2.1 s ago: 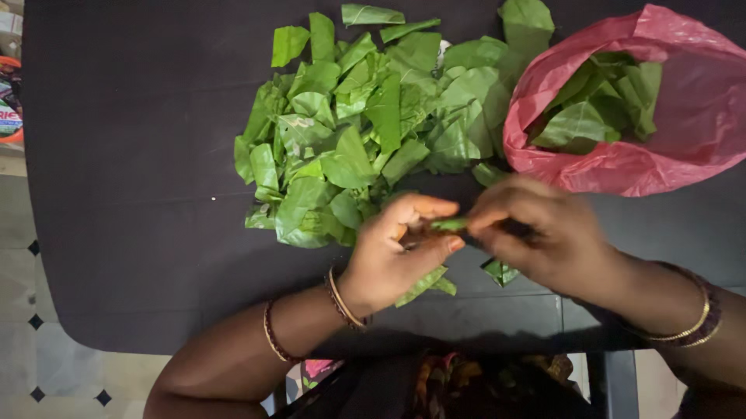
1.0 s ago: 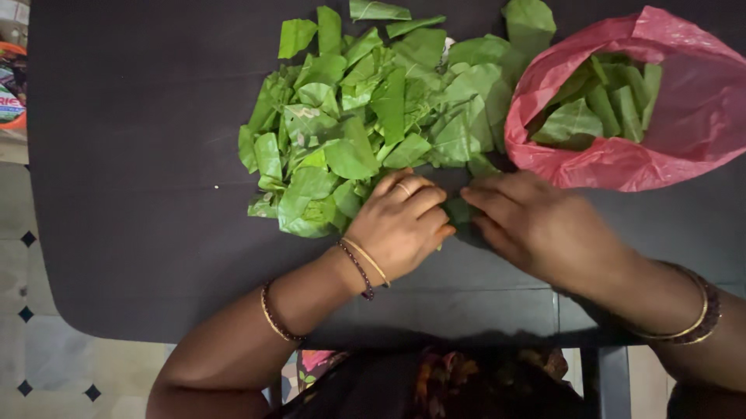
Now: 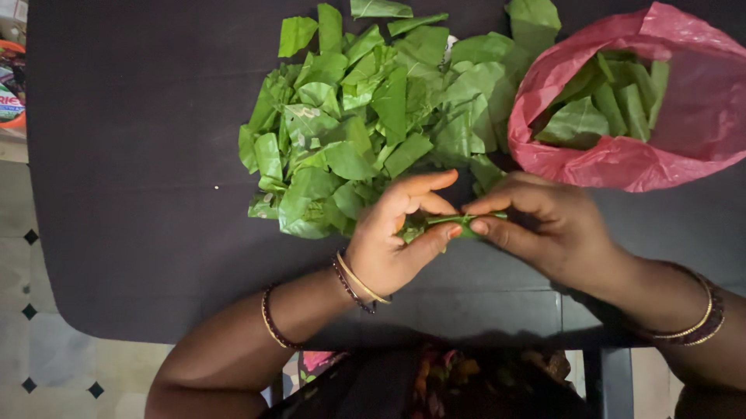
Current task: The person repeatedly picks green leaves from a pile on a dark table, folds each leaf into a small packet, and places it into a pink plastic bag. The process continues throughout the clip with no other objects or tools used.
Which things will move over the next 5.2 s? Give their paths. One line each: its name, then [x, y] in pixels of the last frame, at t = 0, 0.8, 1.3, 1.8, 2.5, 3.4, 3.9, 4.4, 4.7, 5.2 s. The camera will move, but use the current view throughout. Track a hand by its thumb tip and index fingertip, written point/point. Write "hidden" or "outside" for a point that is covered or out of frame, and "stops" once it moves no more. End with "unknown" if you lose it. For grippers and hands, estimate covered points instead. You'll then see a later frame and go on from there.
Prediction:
dark glossy green leaf: [462, 223] [469, 241] [464, 232] [465, 224] hidden hidden hidden hidden hidden hidden
small green leaf piece: [486, 173] [486, 173] [486, 173] [486, 173] [486, 173] [466, 218] [458, 232] [463, 223] [461, 223] [454, 230]
left hand: [450, 232]/[446, 177] [445, 235]/[446, 229] [450, 234]/[451, 228] [439, 224]/[446, 213] [450, 254]/[452, 210] [453, 239]/[448, 190] [451, 234]/[451, 214] [444, 227]/[435, 214] [427, 217]/[445, 212] [444, 228]/[445, 207]
right hand: [477, 230]/[470, 212] [492, 235]/[472, 230] [483, 233]/[473, 221] [475, 256]/[450, 236] [617, 127]/[632, 136] [492, 228]/[486, 187] [482, 242]/[467, 192] [481, 234]/[465, 209] [493, 228]/[481, 209] [478, 232]/[469, 215]

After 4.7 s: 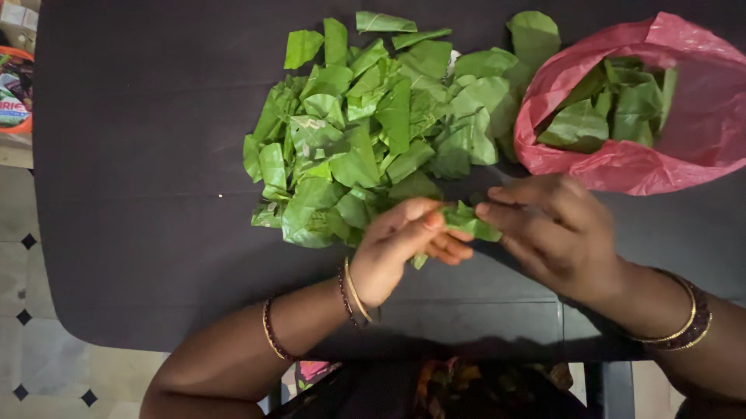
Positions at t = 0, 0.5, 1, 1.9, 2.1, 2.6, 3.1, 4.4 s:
small green leaf piece: [469, 222] [460, 230] [457, 232] [674, 85] hidden hidden hidden hidden
pale crinkled green leaf: [420, 260] [420, 260] [420, 260] [420, 260] [420, 260] [427, 247] [435, 235] [466, 241]
left hand: [432, 220]/[449, 215] [448, 231]/[449, 210] [437, 231]/[444, 224] [441, 227]/[451, 216] [433, 219]/[453, 216] [431, 227]/[446, 217] [431, 224]/[429, 219] [450, 230]/[456, 222]
right hand: [497, 231]/[486, 211] [482, 235]/[474, 218] [490, 243]/[471, 228] [699, 138]/[700, 131] [653, 116]/[663, 120] [488, 225]/[468, 190] [645, 162]/[653, 159] [507, 210]/[496, 179]

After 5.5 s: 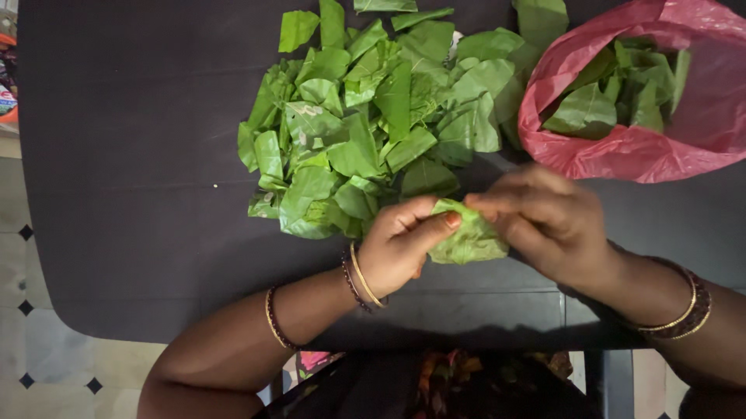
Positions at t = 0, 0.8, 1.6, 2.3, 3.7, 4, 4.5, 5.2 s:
pale crinkled green leaf: [467, 235] [460, 233] [452, 224] [453, 222] [454, 221] [456, 224] [539, 171] [695, 72]
rounded green leaf: [455, 139] [455, 139] [455, 139] [455, 139] [455, 139] [455, 139] [455, 139] [461, 162]
left hand: [454, 217]/[458, 228] [465, 234]/[465, 231] [452, 216]/[453, 216] [449, 214]/[450, 209] [444, 216]/[452, 208] [446, 216]/[454, 209] [457, 237]/[456, 189] [456, 233]/[467, 222]
right hand: [499, 216]/[476, 199] [484, 228]/[481, 209] [482, 230]/[472, 210] [475, 219]/[468, 197] [474, 219]/[463, 206] [478, 232]/[465, 221] [599, 166]/[610, 161] [491, 162]/[457, 121]

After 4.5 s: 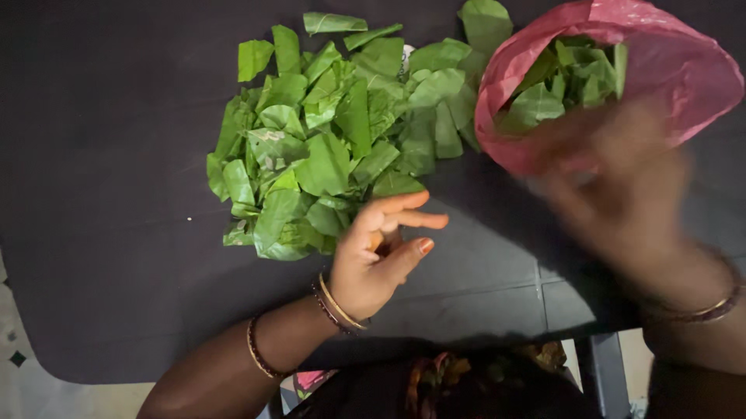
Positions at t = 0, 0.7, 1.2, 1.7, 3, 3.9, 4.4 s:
pale crinkled green leaf: [488, 177] [611, 74] stops
rounded green leaf: [417, 145] [424, 170] [429, 188] [412, 206] [419, 250] [412, 232] [413, 225]
left hand: [425, 247]/[418, 200] [424, 244]/[434, 231] [406, 217]/[417, 204] [399, 222]/[406, 205] [414, 231]/[422, 219] [407, 224]/[414, 225] [410, 220]/[411, 226]
right hand: [547, 165]/[554, 160] [447, 172]/[408, 137] [452, 207]/[461, 184] [439, 252]/[438, 200] [434, 235]/[429, 222] [431, 226]/[431, 212] [433, 224]/[427, 209]

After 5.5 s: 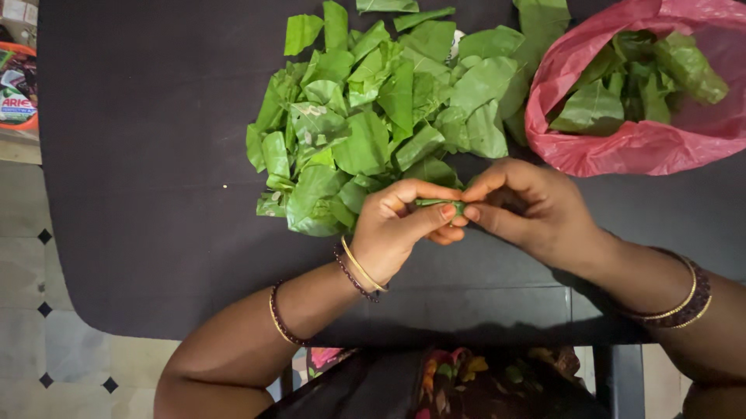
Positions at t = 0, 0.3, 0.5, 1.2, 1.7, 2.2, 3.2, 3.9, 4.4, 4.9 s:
rounded green leaf: [450, 206] [483, 199] [483, 199] [471, 187] [474, 201] [455, 207] [459, 222] [458, 216] stops
left hand: [444, 208]/[455, 196] [441, 208]/[449, 186] [448, 214]/[454, 191] [455, 227]/[459, 207] [463, 222]/[461, 209] [444, 204]/[458, 202] [452, 214]/[462, 214] [455, 212]/[457, 222] [450, 208]/[454, 221] [458, 225]/[467, 212]
right hand: [475, 215]/[469, 200] [547, 185]/[553, 172] [686, 94]/[688, 82] [494, 211]/[472, 185] [482, 219]/[501, 191] [478, 216]/[485, 189] [479, 215]/[482, 197] [478, 220]/[481, 202] [476, 223]/[476, 204] [487, 226]/[486, 210]

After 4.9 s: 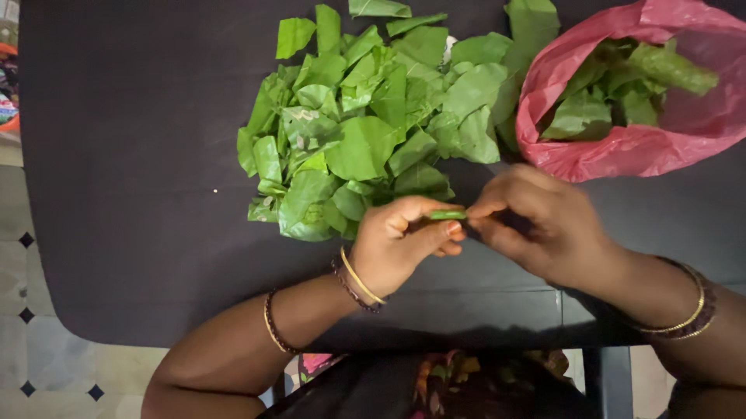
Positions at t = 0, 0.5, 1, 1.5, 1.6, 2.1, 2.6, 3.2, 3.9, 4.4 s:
broad veined green leaf: [360, 148] [360, 148] [356, 126] [477, 227] [475, 224] [464, 240] [456, 231] [451, 239] [444, 223] [443, 214]
left hand: [449, 226]/[458, 213] [469, 260]/[484, 249] [387, 157]/[365, 151] [450, 244]/[467, 231] [442, 246]/[462, 232] [458, 238]/[454, 235] [454, 230]/[453, 223] [449, 223]/[452, 216] [444, 219]/[451, 217] [443, 216]/[448, 217]
right hand: [478, 227]/[477, 211] [622, 104]/[632, 112] [564, 149]/[568, 140] [489, 208]/[467, 162] [494, 206]/[482, 154] [483, 220]/[481, 205] [476, 222]/[465, 190] [473, 225]/[467, 206] [470, 218]/[466, 206] [470, 220]/[465, 206]

